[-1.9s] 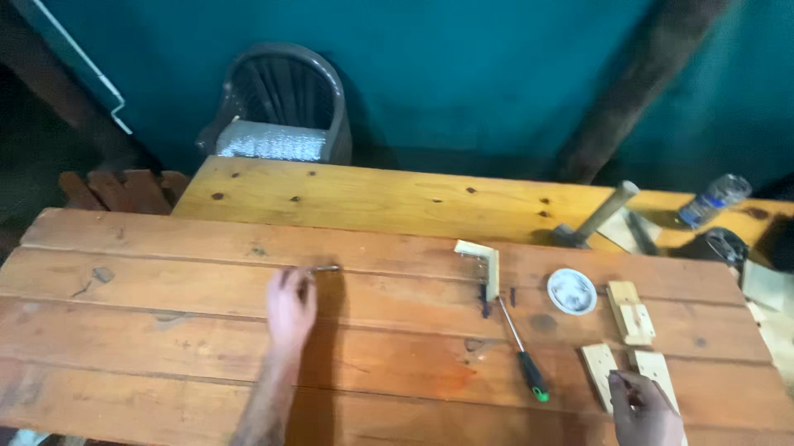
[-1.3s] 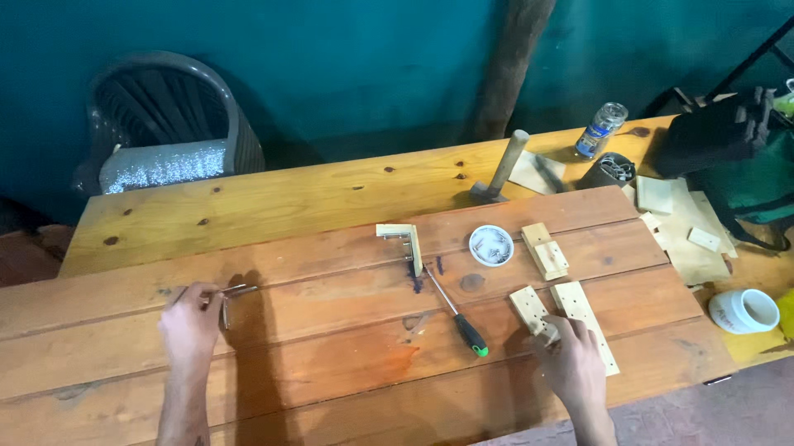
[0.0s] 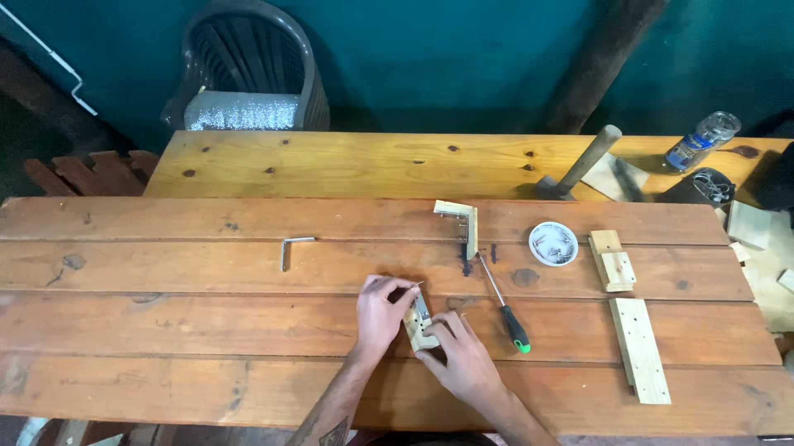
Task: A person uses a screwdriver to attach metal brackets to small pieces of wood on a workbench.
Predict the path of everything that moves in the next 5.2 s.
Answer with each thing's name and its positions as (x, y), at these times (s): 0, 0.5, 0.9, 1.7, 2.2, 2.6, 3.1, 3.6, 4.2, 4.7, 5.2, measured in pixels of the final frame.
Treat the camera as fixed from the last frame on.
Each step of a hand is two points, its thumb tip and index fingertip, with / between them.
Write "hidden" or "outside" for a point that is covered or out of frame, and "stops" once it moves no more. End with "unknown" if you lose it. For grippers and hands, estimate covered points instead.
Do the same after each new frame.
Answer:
metal L-bracket: (421, 306) (422, 305) (423, 303) (423, 299) (423, 299) (424, 298) (425, 297) (422, 293) (423, 289) (422, 290) (424, 300)
left hand: (416, 289)/(413, 288) (420, 290)/(412, 290) (424, 290)/(415, 287) (423, 310)/(418, 294) (426, 312)/(418, 293) (425, 316)/(419, 297) (425, 315)/(420, 296) (425, 315)/(418, 295) (418, 310)/(418, 296) (420, 302)/(417, 299) (420, 301)/(419, 298)
right hand: (418, 352)/(427, 337) (418, 354)/(421, 324) (418, 355)/(421, 322) (418, 355)/(422, 330) (422, 353)/(424, 325) (561, 254)/(565, 252) (548, 249)/(547, 244) (427, 297)/(429, 300) (434, 323)/(423, 303) (432, 322)/(422, 303) (496, 334)/(511, 312)

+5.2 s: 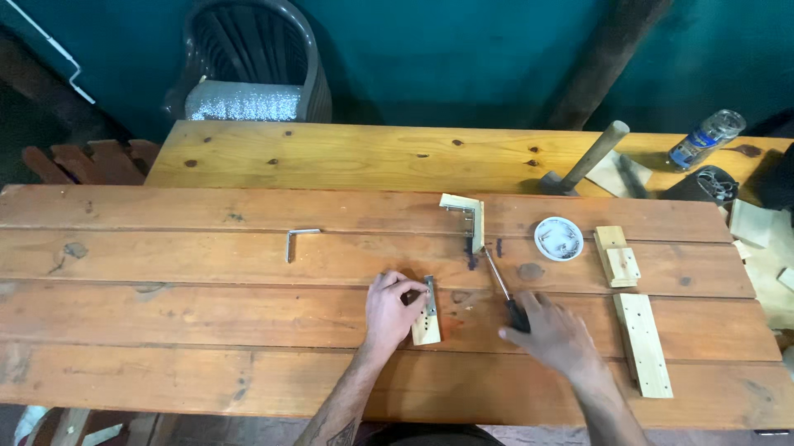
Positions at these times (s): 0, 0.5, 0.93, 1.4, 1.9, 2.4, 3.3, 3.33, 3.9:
screwdriver with black and green handle: (511, 301) (586, 278) (473, 274) (469, 275) (467, 273) (440, 274) (455, 264) (455, 264) (446, 276)
right hand: (503, 328)/(517, 307) (589, 281)/(597, 251) (494, 282)/(488, 249) (483, 279)/(484, 251) (479, 278)/(481, 251) (442, 283)/(447, 259) (464, 266)/(457, 241) (465, 268)/(458, 243) (439, 281)/(436, 260)

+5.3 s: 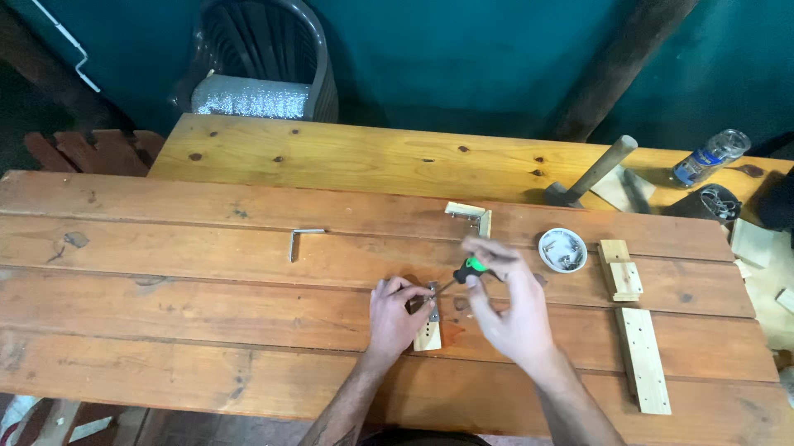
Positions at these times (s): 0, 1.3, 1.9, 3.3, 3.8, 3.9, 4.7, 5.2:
screwdriver with black and green handle: (462, 274) (452, 276) (441, 277) (437, 298) (461, 289) (473, 282) (559, 325) (551, 321)
right hand: (464, 277)/(474, 256) (461, 279)/(456, 255) (435, 293)/(437, 272) (427, 307)/(433, 286) (445, 289)/(474, 276) (462, 286)/(492, 274) (560, 352)/(582, 347) (584, 290)/(589, 292)

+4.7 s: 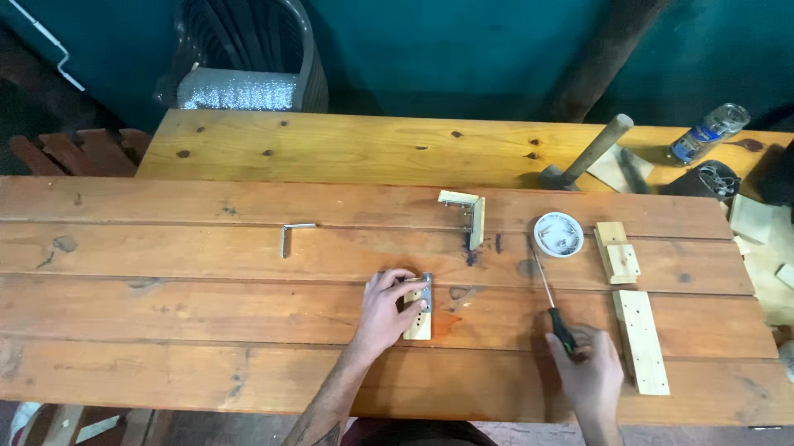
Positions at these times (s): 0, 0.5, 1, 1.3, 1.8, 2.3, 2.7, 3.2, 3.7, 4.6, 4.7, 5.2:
screwdriver with black and green handle: (553, 310) (544, 306) (544, 306) (544, 306) (544, 306) (544, 306) (544, 306) (556, 307) (523, 291) (439, 308) (436, 302) (439, 293)
left hand: (424, 302)/(427, 285) (423, 303)/(428, 286) (422, 304)/(428, 289) (422, 304)/(427, 288) (418, 305)/(423, 288) (418, 308)/(417, 301) (423, 311)/(419, 307) stops
right hand: (555, 337)/(576, 331) (577, 274)/(582, 276) (565, 245)/(563, 243) (550, 243)/(551, 238) (429, 308)/(429, 303) (425, 315)/(425, 314) (462, 306)/(456, 296) (568, 342)/(568, 313) (558, 297)/(579, 269) (442, 319)/(448, 300) (436, 317)/(441, 292) (429, 305)/(440, 281)

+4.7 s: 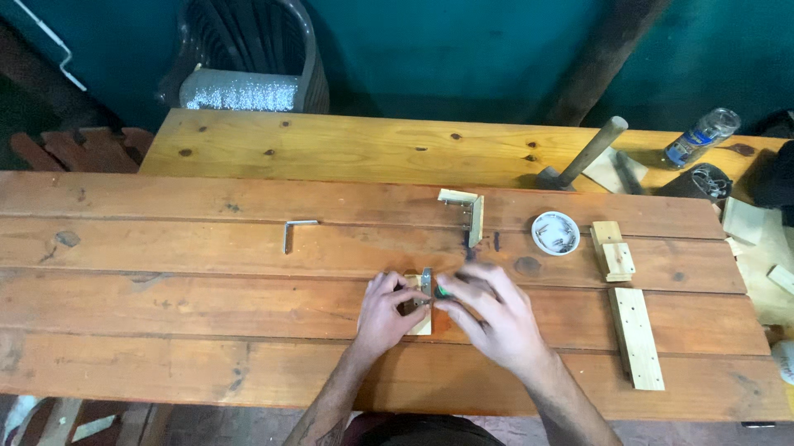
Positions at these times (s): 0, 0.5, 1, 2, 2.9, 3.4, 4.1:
right hand: (442, 306)/(447, 281) (435, 295)/(446, 270) (451, 295)/(455, 273) (429, 295)/(452, 282) (427, 294)/(440, 276) (435, 305)/(425, 282) (422, 310)/(423, 283)

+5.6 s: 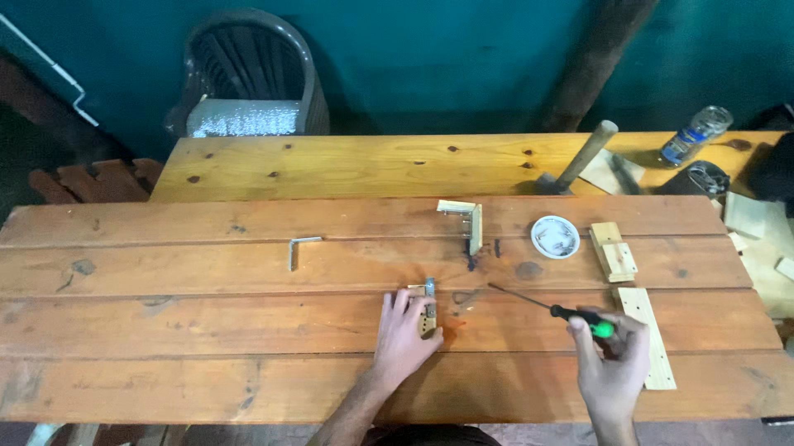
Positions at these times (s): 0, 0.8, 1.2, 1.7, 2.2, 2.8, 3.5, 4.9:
medium wooden block with drilled holes: (423, 311) (418, 311) (418, 303) (412, 294) (419, 270) (417, 274) (405, 272) (407, 277)
small wooden block: (619, 258) (619, 258) (619, 258) (619, 258) (619, 258) (623, 256) (467, 306) (431, 299)
left hand: (437, 330)/(433, 304) (429, 349)/(415, 287) (417, 337)/(423, 304) (412, 321)/(400, 283) (421, 287)/(412, 250) (418, 295)/(417, 263) (411, 295)/(410, 266) (405, 298)/(410, 268)
right hand: (574, 321)/(600, 315) (562, 338)/(570, 334) (559, 334)/(562, 332) (641, 337)/(645, 333) (641, 340)/(649, 336) (615, 269)/(639, 264) (481, 318)/(474, 295) (441, 312)/(425, 303)

